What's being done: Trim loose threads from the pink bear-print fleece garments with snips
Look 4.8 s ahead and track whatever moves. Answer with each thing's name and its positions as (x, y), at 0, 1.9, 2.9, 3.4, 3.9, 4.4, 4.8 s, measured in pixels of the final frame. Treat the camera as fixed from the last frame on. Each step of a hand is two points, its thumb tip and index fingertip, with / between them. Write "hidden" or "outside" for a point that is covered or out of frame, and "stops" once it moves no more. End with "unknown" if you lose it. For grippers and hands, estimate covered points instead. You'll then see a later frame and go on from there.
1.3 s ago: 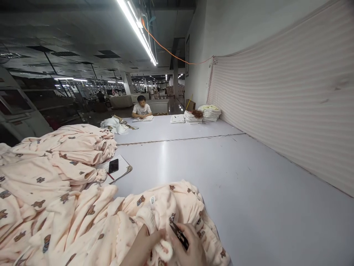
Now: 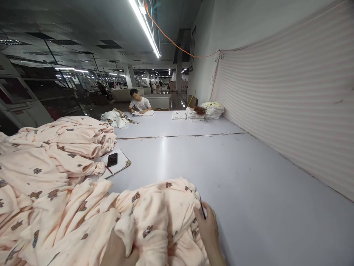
black thread snips: (202, 209) (183, 208) (177, 230) (176, 246) (176, 250) (189, 220) (191, 209)
pink bear-print fleece garment: (155, 224) (162, 213) (158, 220) (157, 222) (154, 224) (156, 228) (148, 237)
right hand: (196, 209)/(197, 205) (178, 208)/(179, 200) (173, 229)/(169, 223) (169, 238)/(167, 239) (163, 248)/(165, 238) (186, 221)/(187, 218) (186, 209)/(187, 212)

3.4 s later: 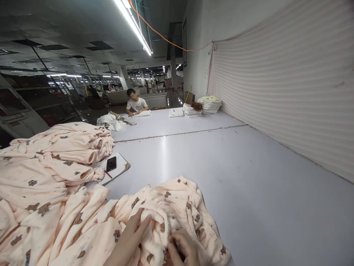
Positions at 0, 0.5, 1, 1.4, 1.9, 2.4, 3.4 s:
black thread snips: (178, 250) (178, 253) (192, 220) (193, 209) (195, 203) (192, 210) (185, 229)
pink bear-print fleece garment: (158, 225) (155, 228) (157, 232) (148, 243) (153, 233) (158, 228) (160, 227)
left hand: (144, 217)/(144, 209) (150, 231)/(145, 216) (140, 254)/(140, 230) outside/(127, 263) unknown
right hand: (171, 242)/(169, 243) (165, 253)/(167, 242) (189, 221)/(189, 218) (187, 209)/(188, 212) (191, 201)/(191, 202) unknown

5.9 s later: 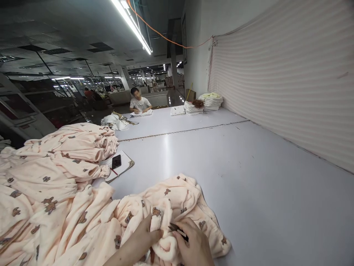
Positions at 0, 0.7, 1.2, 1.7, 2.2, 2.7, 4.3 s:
black thread snips: (180, 233) (204, 210) (198, 203) (192, 201) (184, 198) (189, 202) hidden
pink bear-print fleece garment: (160, 222) (162, 218) (169, 200) (171, 205) (168, 207) (167, 207) hidden
right hand: (179, 232)/(174, 227) (198, 206)/(198, 205) (192, 201)/(188, 195) unknown

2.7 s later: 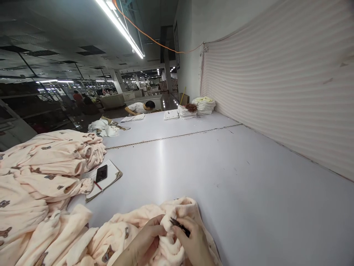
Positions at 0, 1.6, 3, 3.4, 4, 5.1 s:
black thread snips: (181, 227) hidden outside (178, 260) hidden (198, 228)
pink bear-print fleece garment: (154, 238) hidden outside outside (165, 244) (165, 240)

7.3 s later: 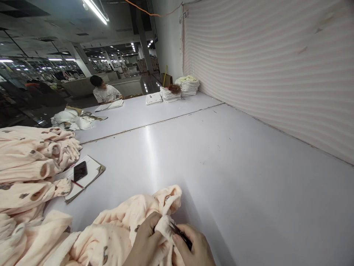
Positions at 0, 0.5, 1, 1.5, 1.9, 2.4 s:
black thread snips: (182, 236) (179, 234) (179, 234) (180, 235) (186, 227) (193, 200)
left hand: (167, 227)/(165, 234) (164, 229)/(164, 238) (163, 233)/(164, 238) (162, 234)/(163, 240) (165, 232)/(166, 239) (178, 238)/(175, 220)
right hand: (175, 236)/(172, 233) (176, 234)/(173, 231) (177, 234)/(174, 230) (178, 234)/(174, 230) (180, 221)/(178, 219) (189, 207)/(189, 203)

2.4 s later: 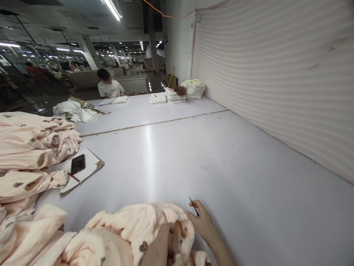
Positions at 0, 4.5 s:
black thread snips: (194, 207) (158, 255)
pink bear-print fleece garment: (138, 238) outside
left hand: (178, 246)/(175, 226) outside/(132, 226)
right hand: (190, 213)/(189, 209) (157, 258)/(152, 248)

